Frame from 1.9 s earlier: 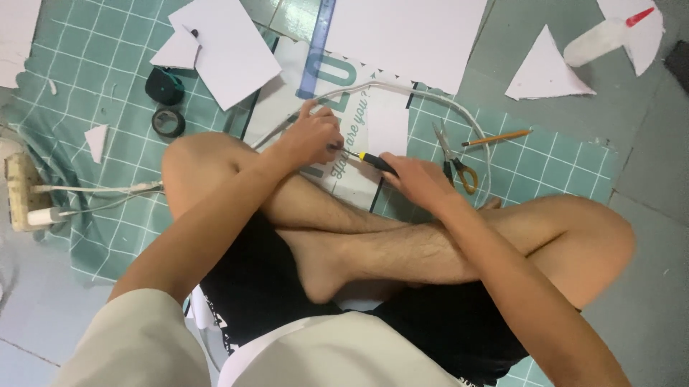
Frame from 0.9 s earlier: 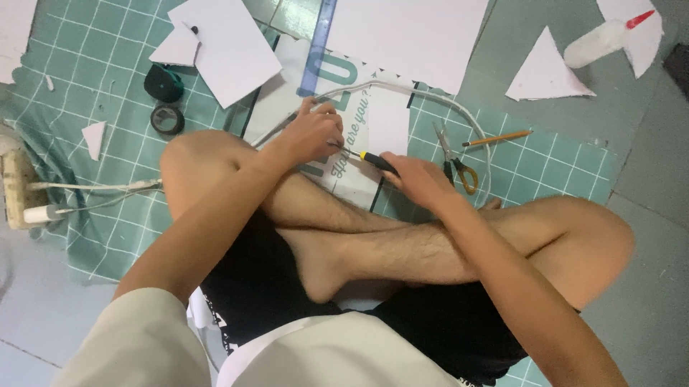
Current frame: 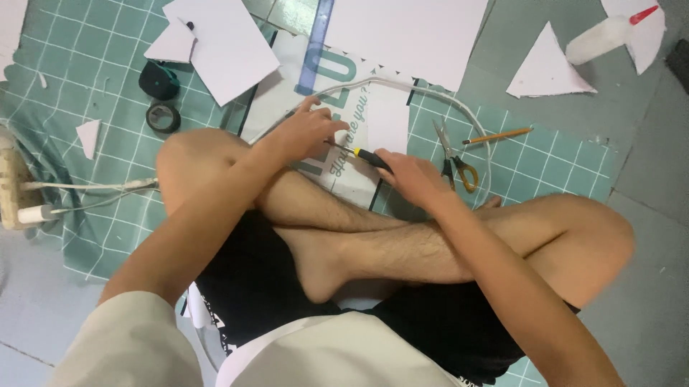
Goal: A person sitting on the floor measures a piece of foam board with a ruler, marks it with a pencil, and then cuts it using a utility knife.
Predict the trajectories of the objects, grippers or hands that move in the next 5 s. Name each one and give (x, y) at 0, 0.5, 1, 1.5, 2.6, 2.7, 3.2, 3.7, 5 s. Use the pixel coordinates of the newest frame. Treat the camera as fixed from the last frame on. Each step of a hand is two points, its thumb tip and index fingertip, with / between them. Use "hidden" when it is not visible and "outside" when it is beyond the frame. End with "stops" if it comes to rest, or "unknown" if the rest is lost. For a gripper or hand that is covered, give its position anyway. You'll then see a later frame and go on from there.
left hand: (325, 144)/(337, 136) (326, 148)/(338, 137) (326, 148)/(338, 134) (328, 149)/(343, 128) (327, 147)/(342, 124) (326, 147)/(341, 123) (327, 148)/(341, 122) (324, 149)/(340, 122) (319, 142)/(334, 119)

